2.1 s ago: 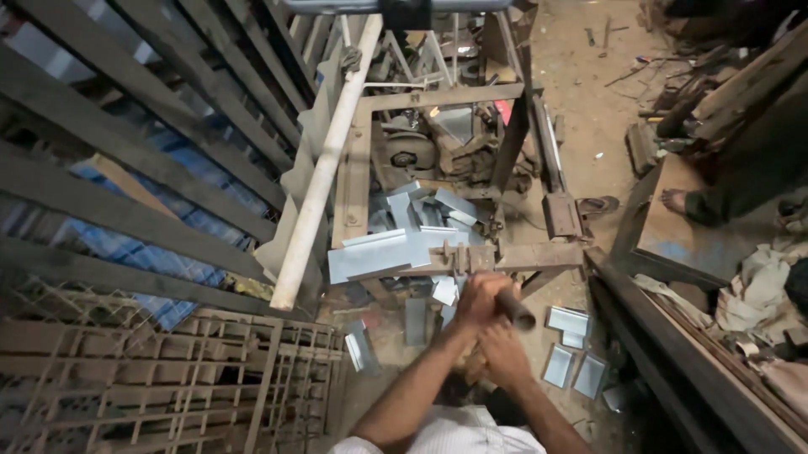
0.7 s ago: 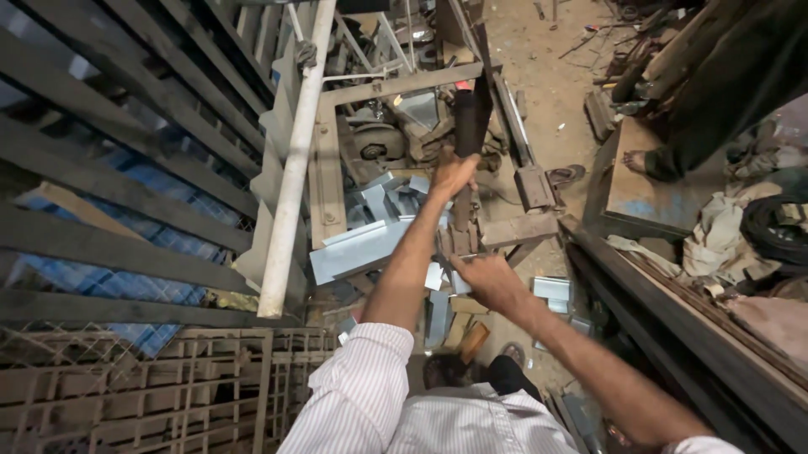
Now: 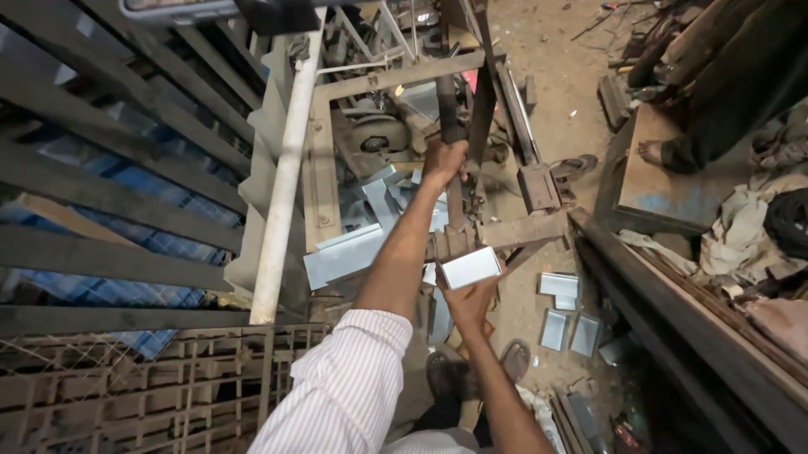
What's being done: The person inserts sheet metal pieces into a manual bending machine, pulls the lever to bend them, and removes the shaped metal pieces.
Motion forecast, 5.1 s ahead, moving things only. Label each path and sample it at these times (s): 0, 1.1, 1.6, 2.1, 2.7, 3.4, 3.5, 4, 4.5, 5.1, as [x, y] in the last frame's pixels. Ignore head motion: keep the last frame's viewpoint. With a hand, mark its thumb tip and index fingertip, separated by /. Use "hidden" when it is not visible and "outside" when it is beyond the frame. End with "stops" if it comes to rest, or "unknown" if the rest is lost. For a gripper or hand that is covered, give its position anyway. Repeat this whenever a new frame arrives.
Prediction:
rusty pipe lever of the bending machine: [451, 149] [460, 151] [458, 150] [461, 151] [451, 153] [458, 164] [454, 168] [461, 143] stops
galvanized sheet metal piece: [471, 267] [516, 307] [551, 280] [561, 303] [602, 330] [609, 328] stops
galvanized sheet metal piece: [346, 257] [346, 257] [346, 257] [346, 257] [346, 257] [351, 249] [348, 252] [408, 309] [491, 312] [475, 304]
left hand: [464, 142]/[465, 151] [472, 146]/[472, 157] [474, 142]/[472, 156] [476, 142]/[473, 155] [467, 146]/[468, 158] [473, 160]/[469, 173] [470, 167]/[467, 179] [470, 137]/[455, 144] [475, 135]/[474, 140] [475, 139]/[476, 152]
right hand: [438, 274]/[471, 260] [519, 305]/[546, 293] [602, 286]/[558, 274] [584, 297]/[548, 285] [599, 336]/[572, 331] [373, 271]/[379, 268] [365, 270]/[372, 269] [418, 286]/[421, 282] [506, 290]/[512, 290] [488, 269]/[498, 274]

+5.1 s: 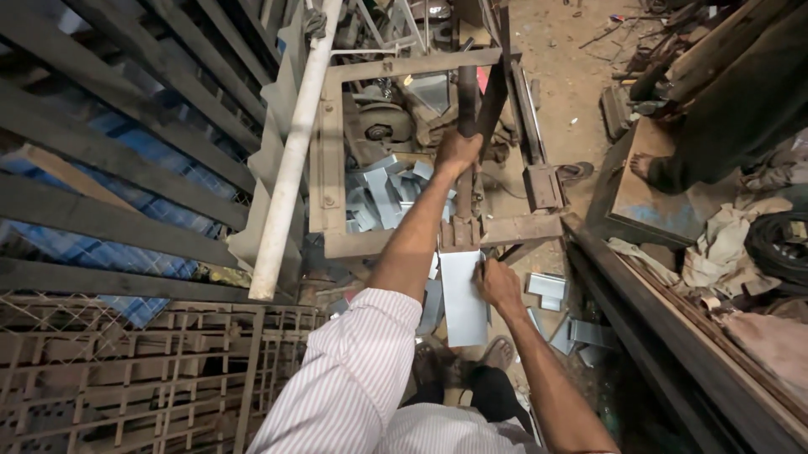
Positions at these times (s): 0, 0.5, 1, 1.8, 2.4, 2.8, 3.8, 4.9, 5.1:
rusty pipe lever of the bending machine: [466, 141] [467, 142] [472, 174] [479, 191] [484, 262] [481, 304] [483, 264] [463, 152] [461, 148]
galvanized sheet metal piece: [463, 298] [463, 297] [461, 285] [458, 321] [458, 321] [458, 321] [465, 314] [471, 289] [474, 291]
left hand: [479, 134]/[478, 148] [478, 135]/[478, 140] [490, 173]/[482, 184] [494, 190]/[484, 192] [490, 261]/[487, 242] [492, 283]/[485, 282] [505, 268]/[494, 251] [480, 135]/[469, 142] [478, 132]/[464, 140]
right hand: [478, 265]/[487, 271] [477, 264]/[487, 271] [477, 263]/[482, 263] [508, 122]/[471, 162] [500, 257]/[486, 280] [497, 314]/[484, 331] [493, 288]/[484, 287] [435, 295]/[452, 282] [445, 304]/[465, 290]

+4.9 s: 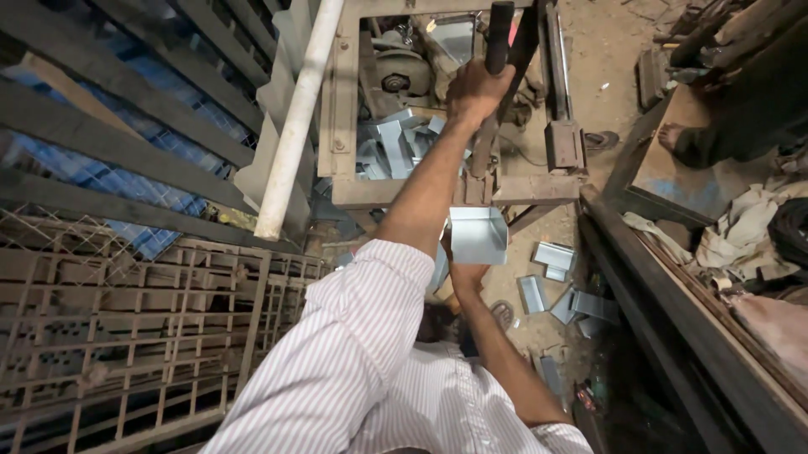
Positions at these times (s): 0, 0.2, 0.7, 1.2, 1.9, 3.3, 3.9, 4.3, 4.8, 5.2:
rusty pipe lever of the bending machine: [490, 86] [488, 81] [488, 85] [486, 80] [489, 80] [489, 98] [502, 126] [502, 118] [491, 215] [495, 250]
galvanized sheet metal piece: [478, 236] [482, 238] [503, 251] [488, 263] [473, 256] [466, 241] [455, 239] stops
left hand: [511, 67]/[497, 75] [509, 63]/[492, 73] [509, 61]/[487, 71] [505, 57]/[487, 69] [509, 60]/[487, 69] [511, 84]/[484, 87] [524, 124]/[508, 127] [514, 115]/[504, 115] [503, 204]/[487, 197] [507, 236]/[500, 226]
right hand: [441, 239]/[459, 228] [450, 249]/[472, 238] [520, 254]/[518, 252] [505, 277]/[512, 253] [493, 270]/[497, 247] [484, 246]/[488, 237] [547, 137]/[550, 127] [542, 45]/[499, 82] [514, 205]/[492, 227] [516, 270]/[500, 283]

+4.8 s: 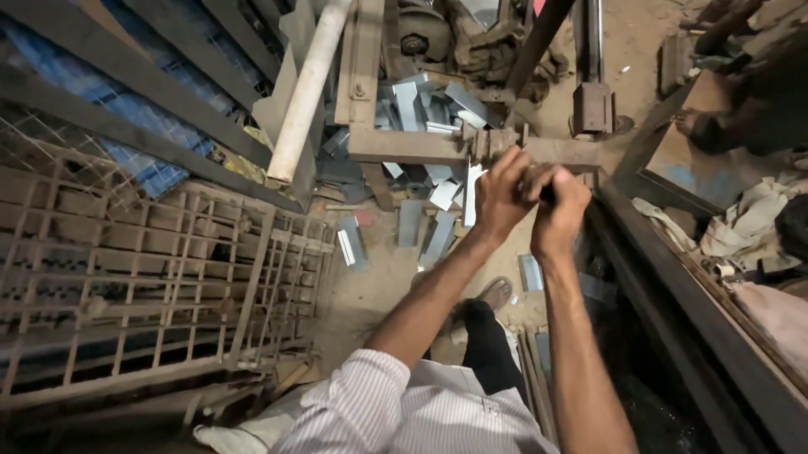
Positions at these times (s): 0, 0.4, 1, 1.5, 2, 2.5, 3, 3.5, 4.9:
rusty pipe lever of the bending machine: [533, 183] [530, 220] [529, 207] [543, 133] [550, 68] [556, 62] [556, 99] [539, 204] [524, 215]
galvanized sheet metal piece: [475, 197] [475, 197] [485, 191] [499, 203] [496, 208] [609, 277] [576, 243] stops
left hand: [543, 176]/[528, 166] [542, 210]/[536, 199] [543, 210]/[546, 191] [572, 140]/[556, 118] [579, 61]/[547, 69] [583, 56]/[550, 63] [587, 95]/[573, 103] [550, 225]/[564, 201] [419, 226]/[418, 226]
right hand: [565, 171]/[535, 194] [554, 239]/[531, 253] [486, 250]/[494, 232] [491, 239]/[491, 223] [500, 251]/[499, 232] [596, 301]/[614, 267] [637, 139]/[637, 118] [567, 207]/[540, 220] [531, 241]/[520, 236]

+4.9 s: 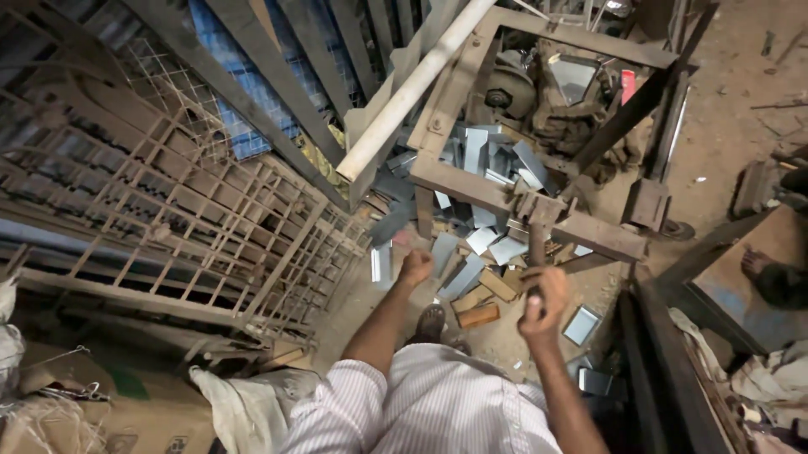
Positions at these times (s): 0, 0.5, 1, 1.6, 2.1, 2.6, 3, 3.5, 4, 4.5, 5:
rusty pipe lever of the bending machine: [535, 267] [529, 266] [532, 273] [532, 278] [530, 275] [530, 277] [530, 274] [535, 268] [540, 290] [529, 292] [586, 164]
galvanized sheet metal piece: [462, 276] [462, 276] [462, 276] [462, 276] [462, 276] [462, 276] [447, 262] [426, 244] [468, 277] [528, 340] [540, 306]
left hand: [435, 257]/[435, 256] [467, 269]/[469, 268] [400, 276]/[397, 276] [404, 289]/[398, 293] [386, 294]/[383, 292] [392, 289]/[390, 290] [416, 266]/[402, 238] [409, 242]/[405, 227] [461, 251]/[454, 228] [528, 320]/[549, 289] [626, 156]/[597, 120]
right hand: [535, 290]/[526, 287] [515, 295]/[516, 285] [532, 300]/[519, 285] [534, 309]/[519, 291] [534, 302]/[519, 288] [537, 309]/[521, 292] [539, 310]/[521, 290] [541, 310]/[523, 290] [522, 313]/[518, 299] [535, 314]/[545, 316] [560, 298]/[554, 312]

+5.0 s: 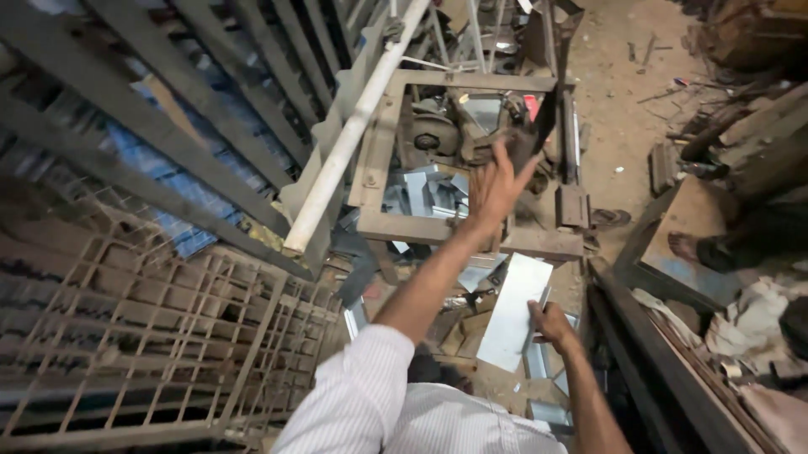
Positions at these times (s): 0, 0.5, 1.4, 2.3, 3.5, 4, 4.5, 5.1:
rusty pipe lever of the bending machine: [508, 177] [518, 155] [526, 155] [527, 162] [513, 281] [511, 296] [514, 259] [526, 159]
galvanized sheet metal piece: [515, 311] [507, 316] [487, 294] [485, 292] [483, 270] [483, 270] [482, 313] [496, 272]
left hand: [534, 163]/[502, 140] [543, 128]/[520, 98] [547, 131]/[522, 94] [548, 147]/[527, 114] [517, 285]/[522, 266] [512, 305]/[522, 282] [524, 264]/[516, 235] [536, 158]/[525, 145]
right hand: [529, 299]/[529, 314] [519, 308]/[526, 312] [503, 283]/[509, 284] [502, 281]/[510, 290] [556, 304]/[518, 302] [569, 323]/[522, 312] [510, 307]/[502, 297] [462, 268]/[501, 266]

